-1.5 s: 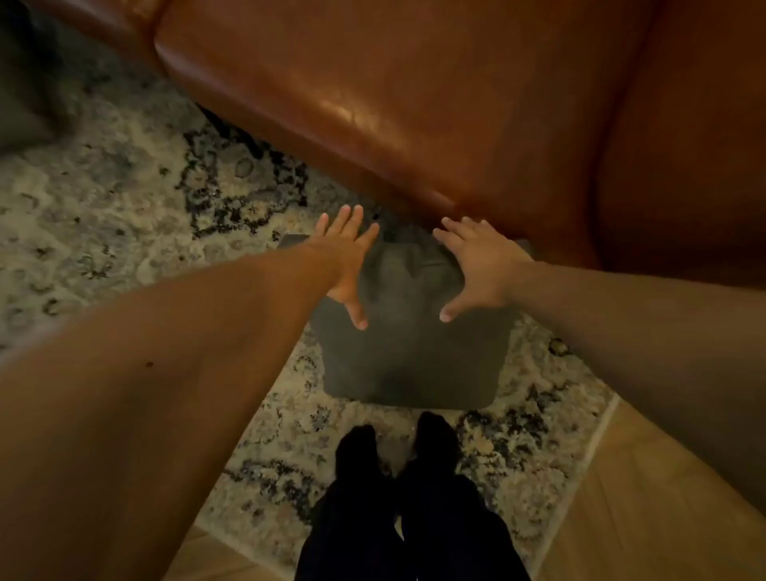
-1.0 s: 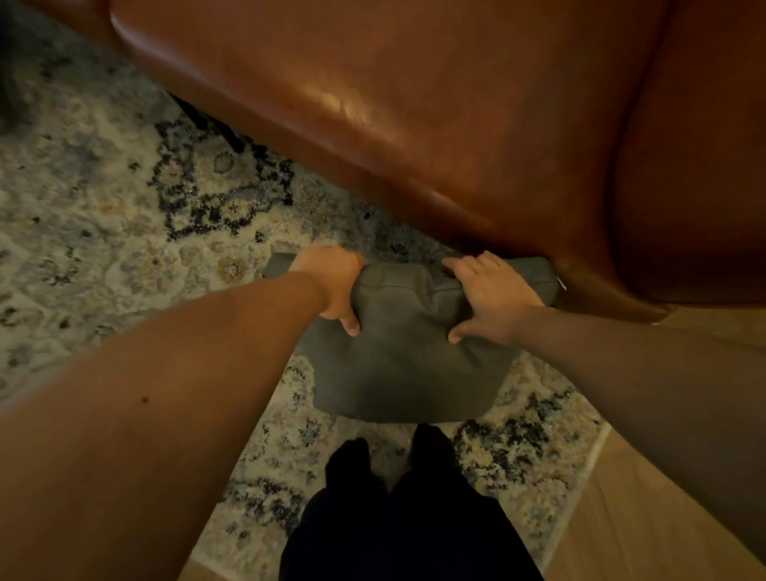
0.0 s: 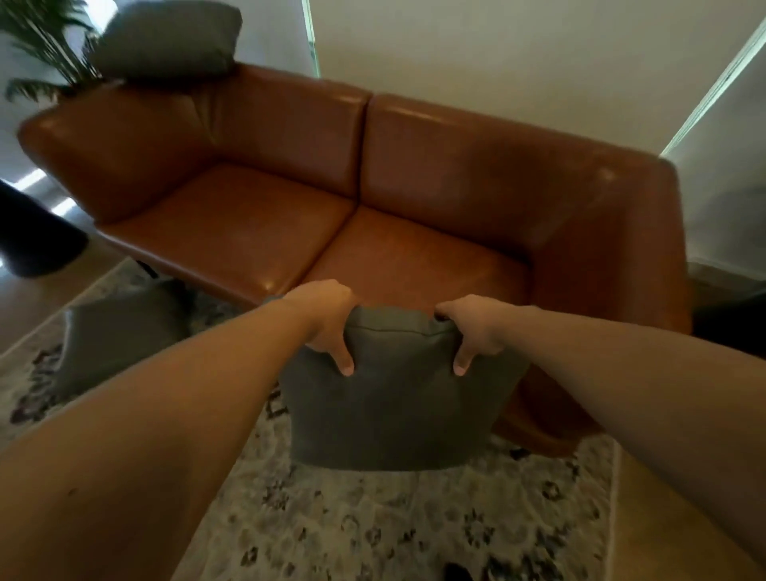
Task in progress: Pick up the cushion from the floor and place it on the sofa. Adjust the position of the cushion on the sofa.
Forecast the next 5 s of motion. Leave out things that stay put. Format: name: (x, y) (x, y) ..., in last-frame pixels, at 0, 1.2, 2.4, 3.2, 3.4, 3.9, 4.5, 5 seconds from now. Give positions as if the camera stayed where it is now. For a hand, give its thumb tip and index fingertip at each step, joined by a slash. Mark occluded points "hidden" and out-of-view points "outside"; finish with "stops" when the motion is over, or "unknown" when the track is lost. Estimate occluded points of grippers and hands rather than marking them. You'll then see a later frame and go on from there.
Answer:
grey-green square cushion: (401, 386) (480, 200) (498, 192) (500, 200) stops
left hand: (356, 376)/(347, 329) (455, 162)/(462, 136) (490, 141)/(494, 116) (466, 122)/(474, 96) (444, 108)/(450, 83) (329, 39)/(329, 10) (141, 34)/outside (106, 34)/outside
right hand: (455, 374)/(436, 320) (527, 183)/(528, 152) (540, 158)/(548, 127) (532, 136)/(530, 112) (511, 126)/(506, 106) (398, 61)/(385, 48) (219, 44)/(210, 23) (174, 38)/(165, 18)

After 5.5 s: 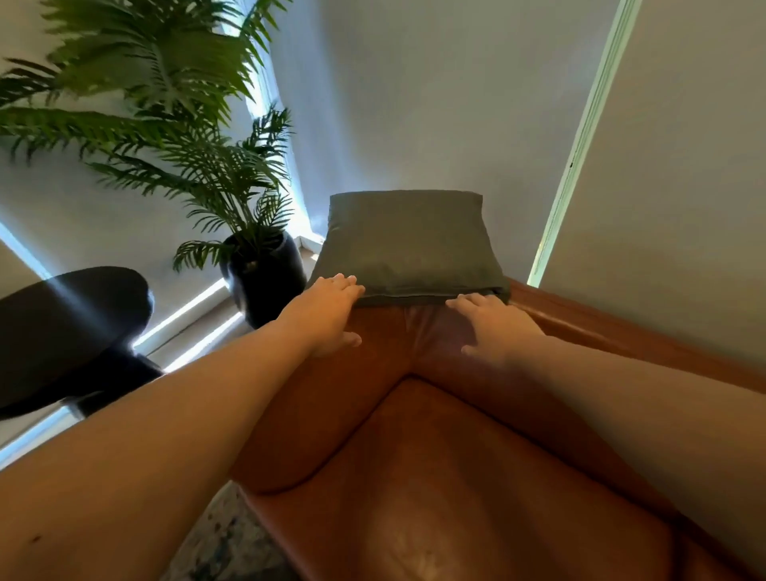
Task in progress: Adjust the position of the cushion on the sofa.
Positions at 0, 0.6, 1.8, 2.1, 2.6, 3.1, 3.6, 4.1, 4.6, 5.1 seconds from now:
grey-green square cushion: (409, 246) (409, 246) (418, 264) (482, 307) (693, 503) outside outside (757, 568) outside outside
left hand: (363, 337)/(364, 276) (384, 322)/(387, 255) (359, 277)/(370, 242) (418, 299)/(434, 260) (664, 472)/(688, 427) outside outside outside outside (663, 449)/(665, 386)
right hand: (461, 346)/(446, 294) (440, 319)/(429, 262) (456, 278)/(444, 224) (544, 323)/(531, 269) outside outside outside outside outside (761, 514)/(732, 451)

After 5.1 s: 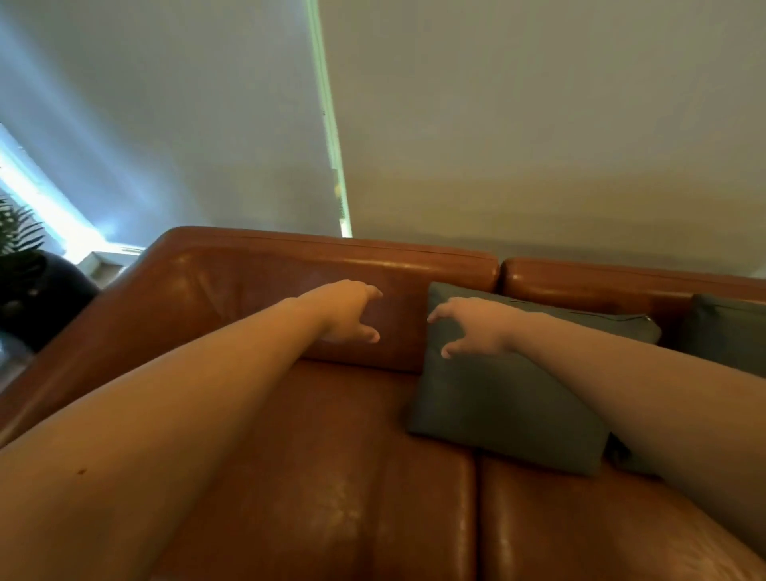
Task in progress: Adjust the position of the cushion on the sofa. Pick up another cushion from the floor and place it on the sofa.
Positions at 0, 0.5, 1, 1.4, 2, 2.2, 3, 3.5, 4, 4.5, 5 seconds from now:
grey-green square cushion: hidden outside outside outside outside outside outside outside outside (104, 520) (247, 397)
left hand: (379, 336)/(381, 287) (178, 495)/(166, 431) outside outside outside outside outside outside outside outside (124, 386)/(150, 344)
right hand: (441, 353)/(428, 316) (269, 488)/(244, 446) outside outside outside outside outside outside outside outside/(24, 463) (160, 385)/(201, 336)

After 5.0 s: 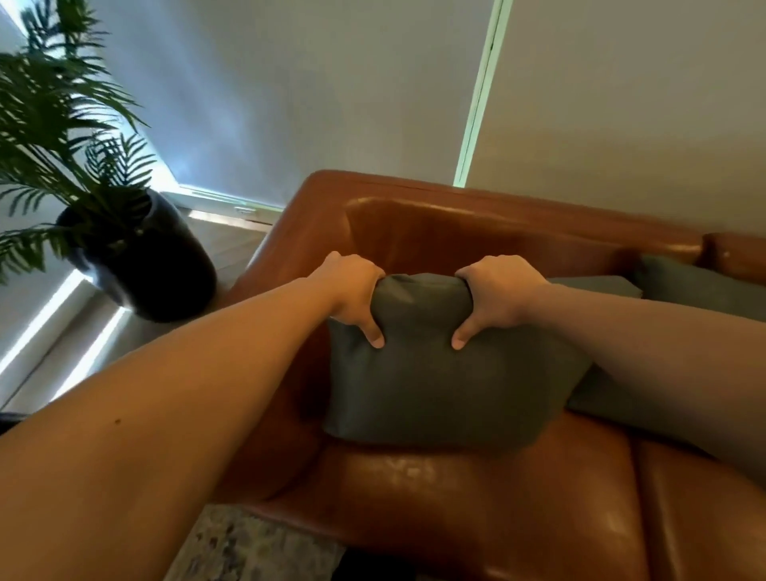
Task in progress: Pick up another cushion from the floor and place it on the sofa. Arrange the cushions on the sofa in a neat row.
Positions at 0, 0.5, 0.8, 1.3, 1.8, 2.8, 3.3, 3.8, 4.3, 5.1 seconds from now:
grey-green square cushion: (461, 362) (476, 320) (468, 309) (463, 305) (460, 306) (466, 297) (467, 290) (463, 290) (463, 287) (456, 293)
left hand: (391, 343)/(385, 297) (415, 292)/(413, 252) (409, 279)/(401, 235) (428, 272)/(431, 231) (429, 274)/(428, 237) (430, 280)/(430, 233) (449, 271)/(443, 214) (439, 231)/(425, 231) (413, 213)/(392, 228) (456, 216)/(443, 214)
right hand: (444, 346)/(451, 294) (458, 300)/(471, 268) (462, 283)/(461, 233) (512, 292)/(503, 243) (507, 288)/(505, 251) (506, 295)/(515, 245) (498, 268)/(508, 223) (483, 239)/(487, 237) (518, 220)/(532, 244) (541, 216)/(547, 217)

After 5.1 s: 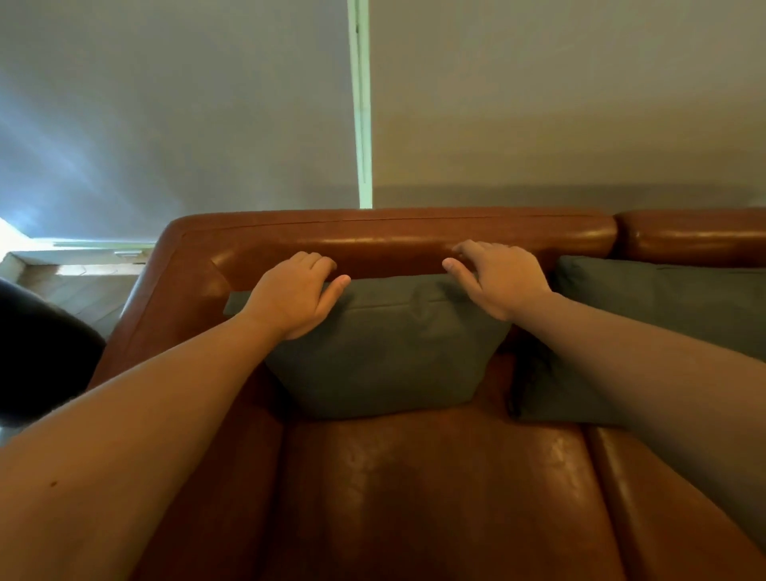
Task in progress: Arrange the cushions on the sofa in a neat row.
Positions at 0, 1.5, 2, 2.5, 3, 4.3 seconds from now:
grey-green square cushion: (646, 341) (646, 341) (646, 341) (657, 359) (733, 347) (729, 340)
left hand: (345, 276)/(333, 267) (698, 348)/(692, 257) (662, 345)/(641, 272) (716, 348)/(668, 257) outside/(709, 224) outside/(745, 267)
right hand: (446, 258)/(455, 248) (755, 358)/(748, 288) (715, 350)/(681, 259) (714, 363)/(696, 313) outside outside

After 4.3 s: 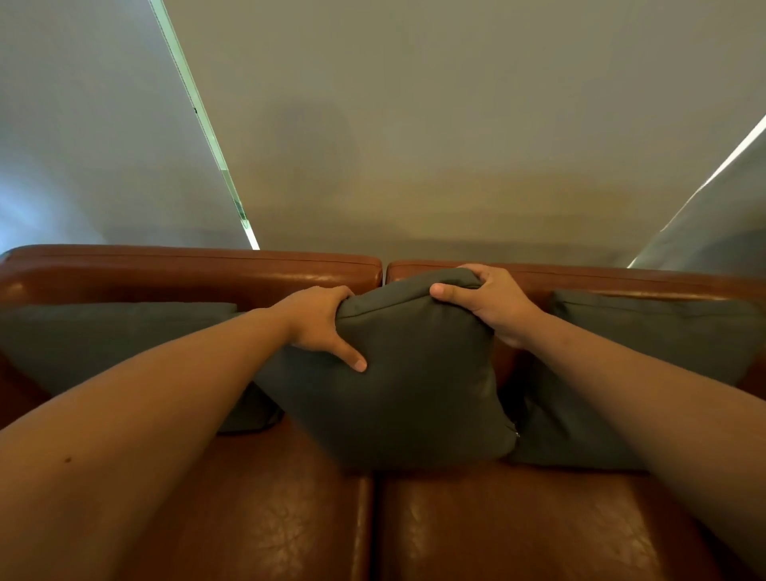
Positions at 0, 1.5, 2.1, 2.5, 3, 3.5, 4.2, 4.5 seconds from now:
grey-green square cushion: (401, 374) (403, 357) (394, 368) (388, 350) (360, 367) (374, 395) (374, 371) (370, 375)
left hand: (367, 364)/(363, 305) (398, 341)/(389, 289) (388, 309)/(371, 272) (344, 369)/(345, 278) (374, 355)/(367, 309) (372, 393)/(371, 331) (324, 359)/(321, 316) (324, 368)/(323, 319)
right hand: (431, 290)/(436, 279) (393, 353)/(408, 296) (397, 351)/(401, 274) (420, 288)/(426, 259) (431, 319)/(433, 248) (394, 394)/(393, 328) (416, 354)/(427, 318) (414, 362)/(423, 322)

